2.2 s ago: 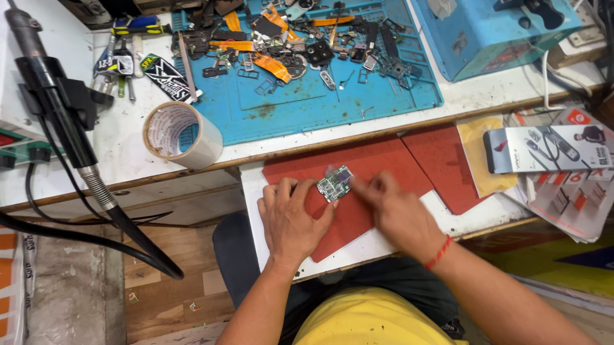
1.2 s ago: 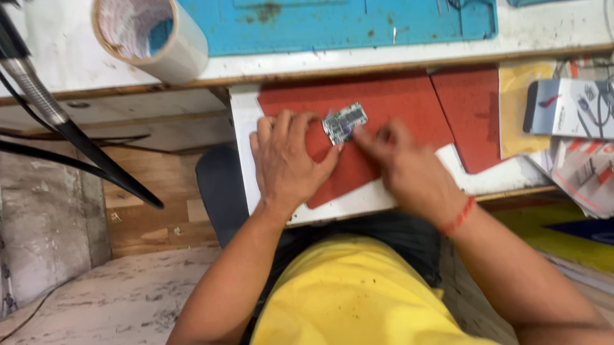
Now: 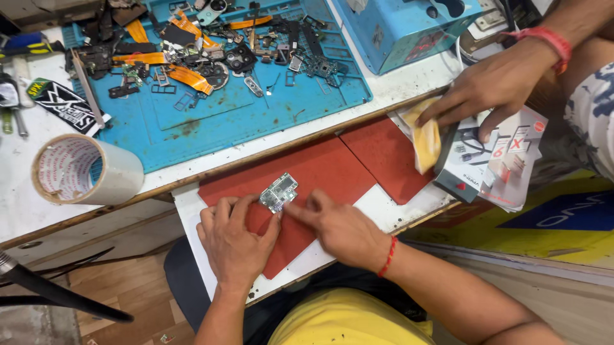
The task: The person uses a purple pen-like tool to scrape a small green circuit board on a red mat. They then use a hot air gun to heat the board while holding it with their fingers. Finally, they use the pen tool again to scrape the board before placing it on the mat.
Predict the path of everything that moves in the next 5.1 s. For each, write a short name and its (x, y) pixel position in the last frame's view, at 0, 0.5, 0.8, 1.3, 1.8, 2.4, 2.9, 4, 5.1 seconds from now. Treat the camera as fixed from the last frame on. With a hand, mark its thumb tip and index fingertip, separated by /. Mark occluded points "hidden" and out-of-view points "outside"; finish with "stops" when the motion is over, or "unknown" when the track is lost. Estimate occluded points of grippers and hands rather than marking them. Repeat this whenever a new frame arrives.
purple and teal toothbrush: (286, 205) (281, 211) (291, 196) (288, 184) (284, 190) (282, 203) (287, 184) (278, 212) (286, 199)
left hand: (278, 217)/(256, 200) (278, 218)/(255, 200) (278, 219)/(254, 202) (275, 221)/(252, 201) (273, 221)/(252, 199) (274, 223)/(251, 207) (274, 217)/(253, 198) (272, 218)/(245, 194) (280, 220)/(251, 204)
right hand: (317, 223)/(286, 202) (318, 226)/(285, 206) (315, 213)/(289, 191) (319, 203)/(294, 180) (314, 208)/(290, 188) (319, 216)/(286, 203) (318, 201)/(290, 183) (322, 233)/(283, 208) (321, 216)/(289, 193)

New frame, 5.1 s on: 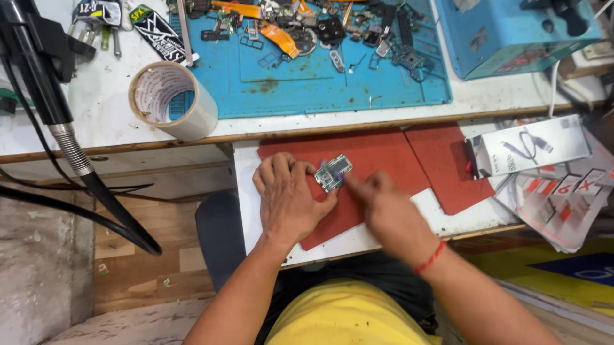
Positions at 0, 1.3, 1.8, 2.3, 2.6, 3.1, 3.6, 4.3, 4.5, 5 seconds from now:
purple and teal toothbrush: (343, 178) (351, 178) (343, 183) (333, 187) (344, 171) (348, 160) (338, 182) (340, 164) (346, 175) (357, 170)
right hand: (372, 203)/(348, 173) (382, 208)/(359, 175) (374, 208)/(346, 179) (371, 216)/(339, 186) (371, 194)/(349, 170) (374, 182)/(354, 158) (373, 210)/(343, 178) (367, 188)/(348, 163) (375, 200)/(353, 171) (381, 194)/(361, 163)

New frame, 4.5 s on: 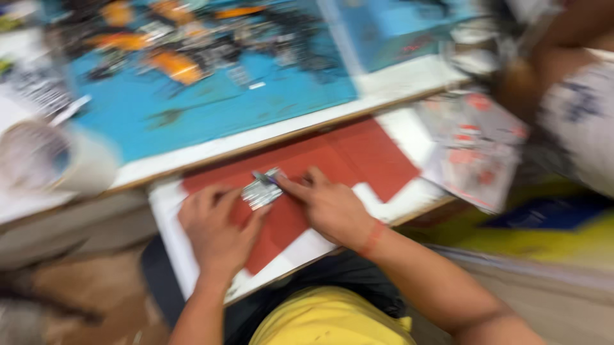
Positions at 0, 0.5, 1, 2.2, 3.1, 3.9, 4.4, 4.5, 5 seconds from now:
purple and teal toothbrush: (275, 180) (285, 173) (272, 162) (268, 195) (264, 182) (267, 185) (263, 199) (272, 175) (271, 158)
left hand: (263, 211)/(241, 191) (268, 209)/(245, 190) (260, 204)/(237, 185) (256, 202)/(223, 175) (259, 207)/(234, 193) (257, 206)/(233, 190) (256, 205)/(232, 188) (256, 207)/(231, 189) (250, 205)/(228, 181)
right hand: (310, 199)/(281, 175) (314, 192)/(287, 165) (306, 181)/(279, 157) (304, 212)/(268, 188) (295, 200)/(266, 177) (303, 207)/(270, 180) (304, 218)/(267, 194) (303, 197)/(275, 171) (299, 186)/(276, 161)

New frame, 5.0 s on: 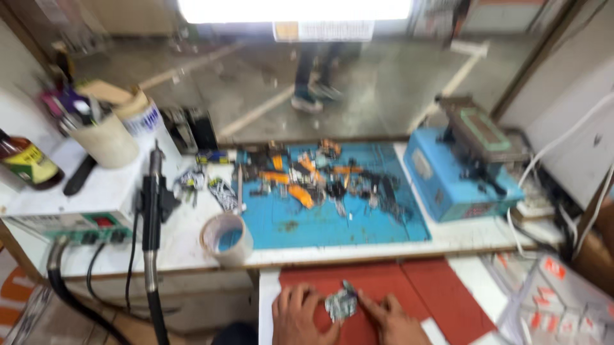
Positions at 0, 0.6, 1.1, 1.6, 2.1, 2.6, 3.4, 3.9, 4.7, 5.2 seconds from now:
purple and teal toothbrush: (356, 293) (348, 316) (350, 310) (338, 307) (340, 300) (346, 287) (341, 304) (329, 302) (334, 301) (342, 293)
right hand: (378, 327)/(359, 297) (376, 342)/(347, 315) (379, 341)/(350, 312) (376, 344)/(349, 315) outside/(353, 311) (385, 323)/(365, 296) outside/(362, 321) outside/(345, 318) outside/(350, 320) (378, 336)/(353, 306)

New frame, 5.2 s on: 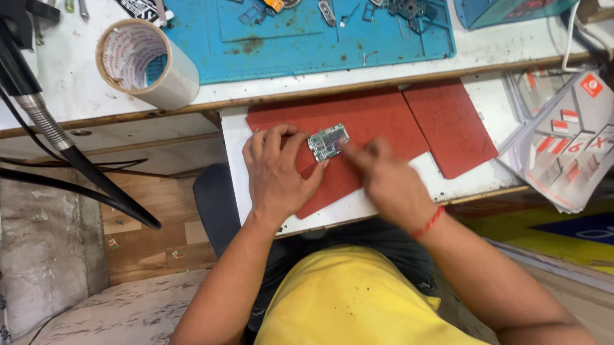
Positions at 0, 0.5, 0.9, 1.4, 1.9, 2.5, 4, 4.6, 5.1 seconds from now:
purple and teal toothbrush: (342, 146) (364, 128) (466, 107) stops
black hot air gun: (11, 59) (11, 59) outside (267, 146) (291, 190) (261, 187) (264, 167) (254, 161) (261, 160)
left hand: (324, 167)/(307, 138) (298, 161)/(275, 132) (3, 58)/outside (239, 176)/(211, 146) (248, 211)/(218, 193) (263, 171)/(278, 162) (268, 148)/(279, 145) (271, 143)/(275, 137) (272, 145)/(279, 139)
right hand: (370, 172)/(342, 140) (389, 152)/(373, 124) (401, 139)/(412, 110) (429, 96)/(382, 94) (341, 196)/(326, 178) (326, 187)/(321, 150) (347, 151)/(339, 129) (346, 153)/(339, 130) (345, 146)/(338, 125)

